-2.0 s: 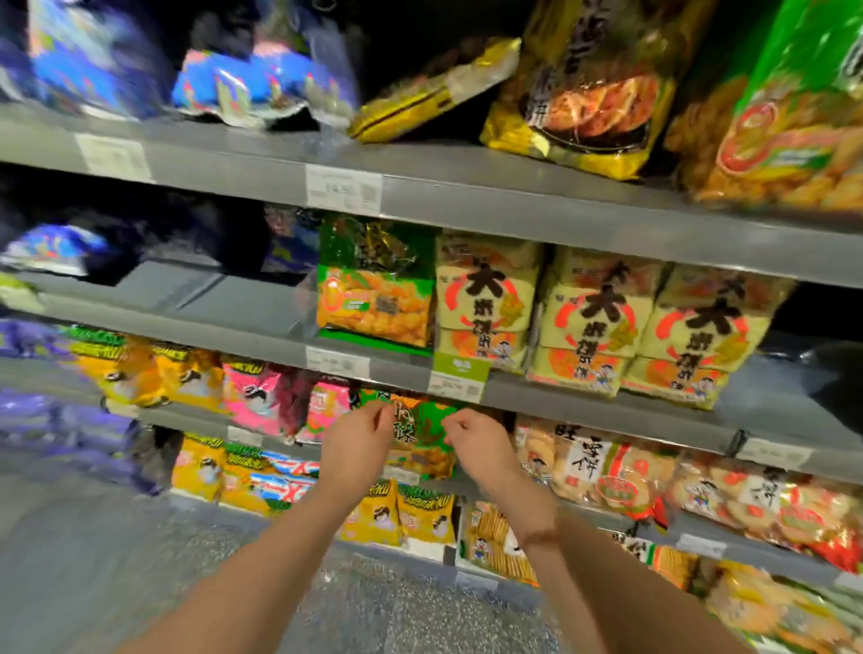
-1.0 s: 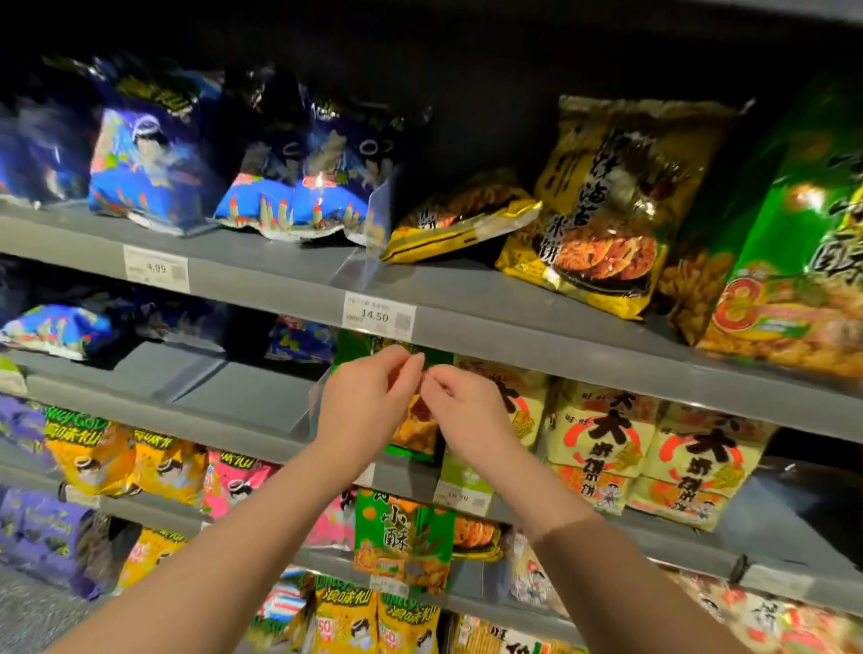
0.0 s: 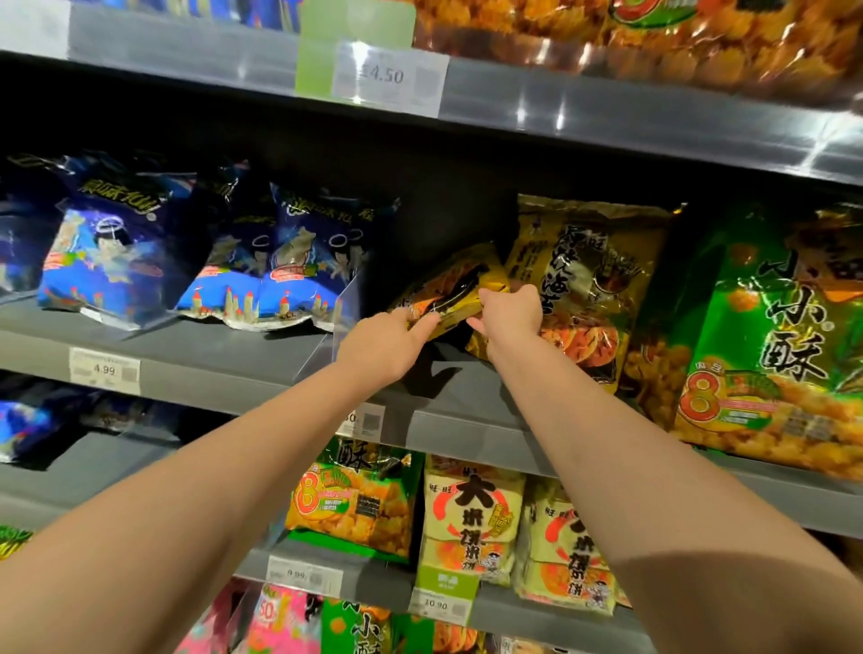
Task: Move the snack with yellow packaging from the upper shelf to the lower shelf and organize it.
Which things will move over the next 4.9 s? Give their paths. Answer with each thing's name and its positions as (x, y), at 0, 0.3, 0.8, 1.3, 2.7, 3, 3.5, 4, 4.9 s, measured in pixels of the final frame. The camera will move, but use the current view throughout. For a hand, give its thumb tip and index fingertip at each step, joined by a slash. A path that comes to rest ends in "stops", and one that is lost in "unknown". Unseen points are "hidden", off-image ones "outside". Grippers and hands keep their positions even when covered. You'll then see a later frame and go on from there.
yellow seaweed rice cracker bag: (452, 290) (462, 303) (454, 319) (525, 302) (580, 319) stops
green rice puff snack bag: (353, 496) (353, 496) (353, 496) (353, 496) (353, 496) (353, 496) (350, 485) (347, 502) outside
left hand: (430, 313)/(410, 321) (417, 316)/(404, 319) (427, 351)/(379, 321) (498, 357)/(447, 295) (396, 385)/(391, 414) (330, 469)/(310, 451) (353, 464)/(314, 452) (330, 455)/(302, 443) (260, 604)/(147, 581)
right hand: (483, 293)/(498, 289) (514, 290)/(517, 279) (513, 334)/(522, 301) (596, 349)/(605, 304) (421, 423)/(411, 415) (363, 491)/(399, 460) (363, 486)/(413, 461) (406, 482)/(405, 480) (384, 590)/(369, 596)

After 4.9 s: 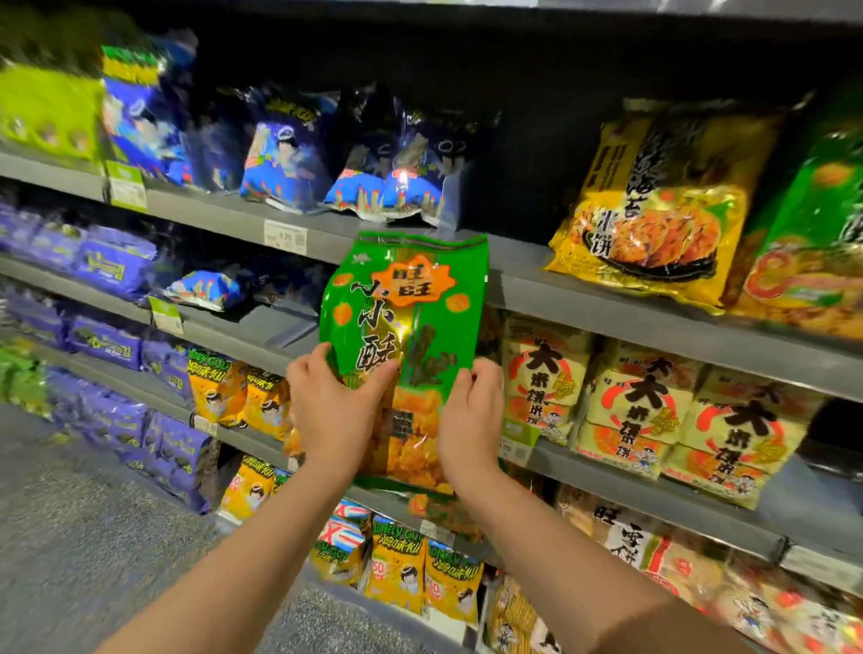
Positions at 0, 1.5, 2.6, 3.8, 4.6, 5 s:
yellow seaweed rice cracker bag: (663, 209) (663, 209) (663, 209) (659, 193) (679, 206) (705, 211)
green rice puff snack bag: (402, 357) (532, 108) (518, 154) (516, 164) stops
left hand: (389, 357)/(324, 340) (489, 175)/(458, 120) (512, 234)/(476, 158) (626, 218)/(617, 162) (691, 227)/(643, 197) (683, 207)/(641, 171)
right hand: (466, 366)/(456, 370) (570, 165)/(590, 159) (542, 214)/(576, 184) (686, 152)/(723, 166) (751, 158)/(771, 185) (839, 109)/outside

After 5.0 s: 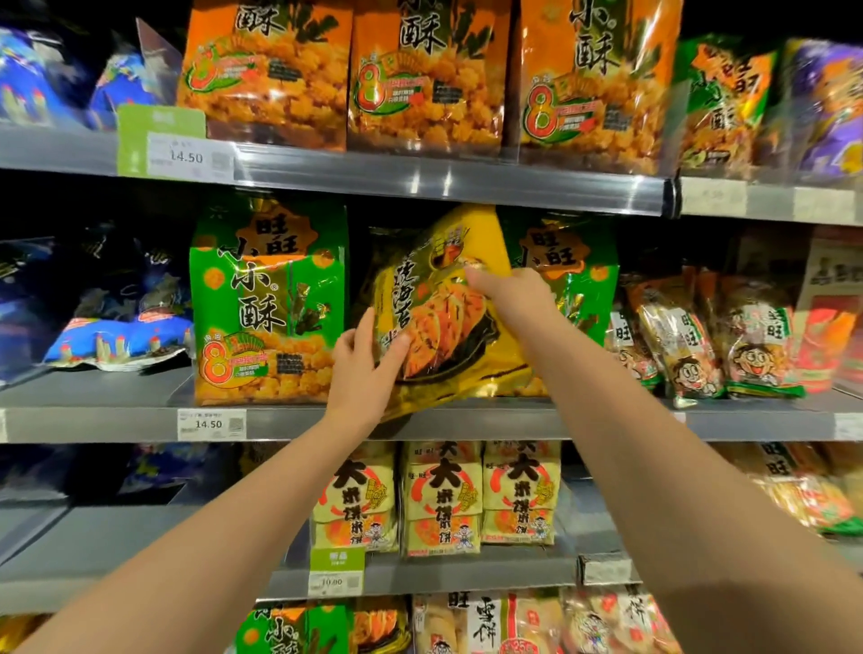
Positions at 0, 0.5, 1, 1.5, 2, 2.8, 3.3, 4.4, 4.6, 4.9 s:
yellow seaweed rice cracker bag: (445, 313) (405, 393) (416, 464) (329, 515) (226, 511) (210, 483) (238, 483) (248, 477) (247, 481) (248, 488)
left hand: (402, 333)/(371, 302) (364, 409)/(293, 363) (368, 482)/(319, 416) (292, 577)/(234, 509) (215, 567)/(159, 532) (205, 531)/(169, 500) (219, 529)/(170, 511) (221, 505)/(215, 461) (230, 555)/(227, 501) (237, 549)/(228, 498)
right hand: (468, 261)/(508, 265) (405, 403)/(474, 349) (415, 511)/(485, 452) (338, 584)/(402, 508) (268, 553)/(317, 504) (243, 530)/(298, 479) (234, 516)/(308, 475) (253, 528)/(249, 465) (249, 556)/(252, 487) (238, 577)/(245, 518)

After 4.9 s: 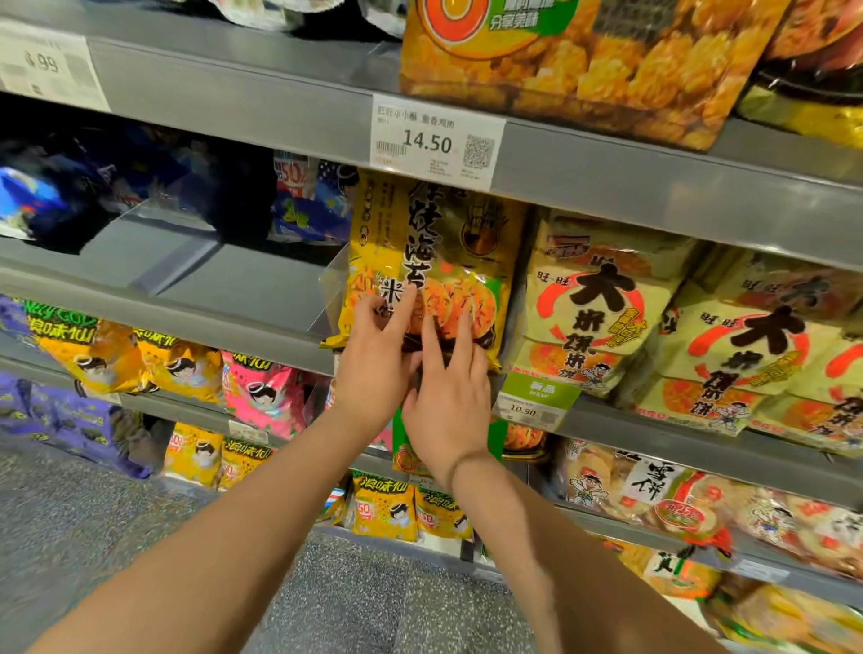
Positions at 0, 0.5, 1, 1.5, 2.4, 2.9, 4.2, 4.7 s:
yellow seaweed rice cracker bag: (429, 270) (441, 264) (445, 263) (433, 270) stops
yellow seaweed rice cracker bag: (816, 74) (816, 74) (816, 74) (816, 74) outside outside outside (793, 159)
left hand: (414, 343)/(406, 278) (434, 324)/(416, 259) (443, 323)/(435, 280) (827, 197)/(735, 222) outside outside outside (850, 366)/(687, 115)
right hand: (418, 376)/(429, 310) (422, 338)/(446, 281) (434, 344)/(442, 282) (771, 238)/(724, 202) outside outside unknown

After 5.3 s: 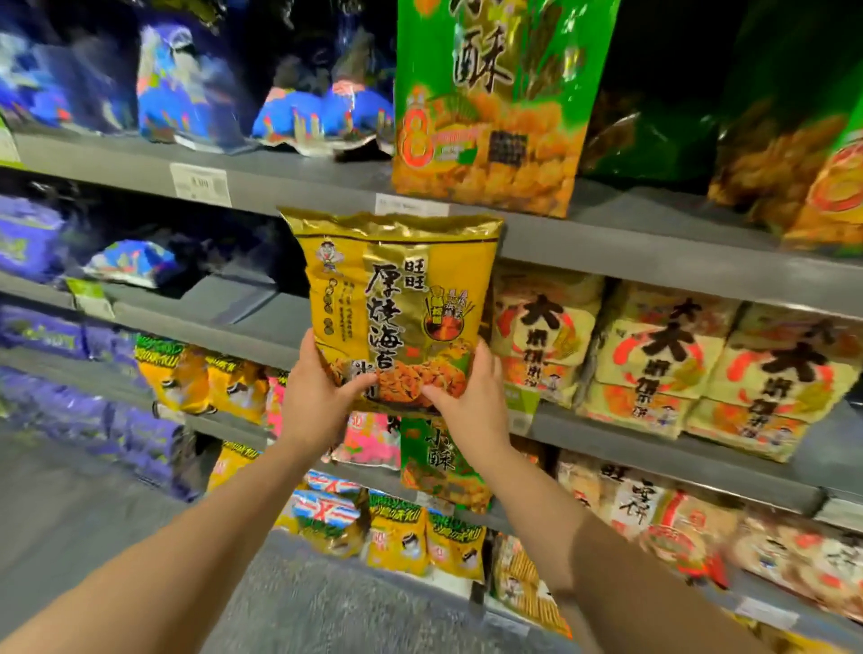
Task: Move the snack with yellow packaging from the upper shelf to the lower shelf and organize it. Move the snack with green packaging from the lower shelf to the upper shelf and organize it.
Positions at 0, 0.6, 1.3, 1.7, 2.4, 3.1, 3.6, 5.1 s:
yellow seaweed rice cracker bag: (398, 310) (423, 302) (411, 295) (426, 296) (427, 305) (412, 307) stops
green rice puff snack bag: (442, 463) (442, 463) (442, 463) (442, 463) (442, 463) (442, 463) (446, 443) (383, 389)
left hand: (379, 372)/(337, 329) (406, 342)/(362, 301) (407, 340)/(375, 286) (420, 330)/(402, 276) (417, 352)/(415, 303) (424, 419)/(416, 395) (445, 449)/(392, 412) (389, 453)/(280, 410)
right hand: (421, 378)/(477, 331) (440, 352)/(496, 334) (423, 347)/(456, 300) (416, 328)/(457, 284) (418, 377)/(432, 329) (447, 435)/(454, 421) (450, 455)/(501, 437) (422, 437)/(481, 401)

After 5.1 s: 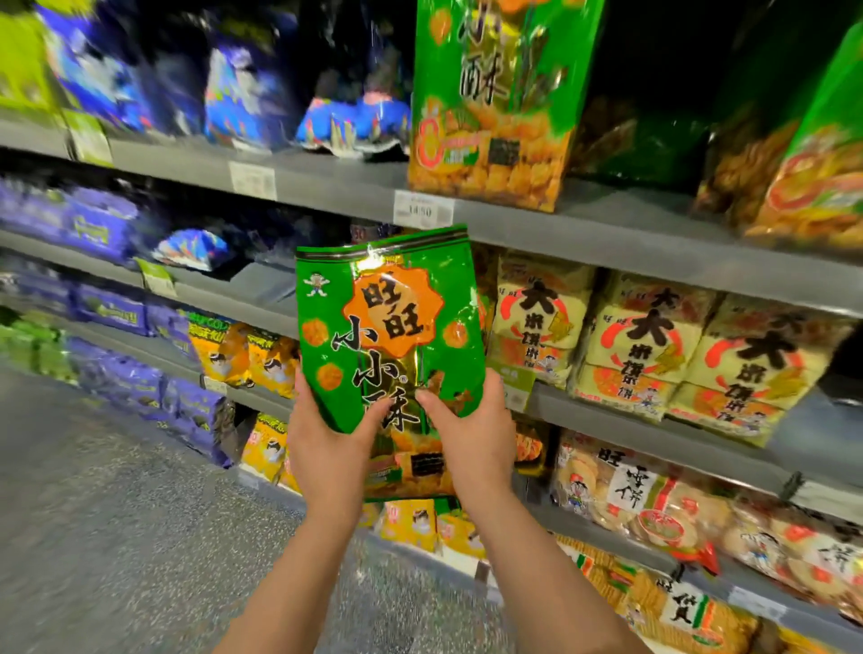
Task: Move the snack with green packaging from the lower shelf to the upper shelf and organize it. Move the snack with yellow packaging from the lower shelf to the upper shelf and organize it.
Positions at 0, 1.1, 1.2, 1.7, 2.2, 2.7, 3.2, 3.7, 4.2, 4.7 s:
green rice puff snack bag: (398, 361) outside outside (644, 104) (632, 143) (644, 126) (658, 117) (658, 117) hidden hidden
yellow seaweed rice cracker bag: (530, 448) (530, 448) (530, 448) (530, 448) (530, 448) (530, 448) (530, 448) (530, 448) (530, 448) (499, 428)
left hand: (393, 396)/(309, 358) (749, 2)/outside (731, 35)/outside (666, 93)/(579, 26) (653, 77)/(580, 3) (628, 141)/(602, 87) (578, 265)/(581, 258) (490, 414)/(491, 441) (475, 433)/(471, 445) (493, 434)/(459, 406)
right hand: (421, 386)/(476, 364) outside outside (765, 75)/(821, 73) (814, 52)/(806, 97) (776, 115)/(819, 100) (683, 235)/(673, 239) (564, 431)/(552, 451) (512, 444)/(519, 444) (497, 435)/(540, 432)

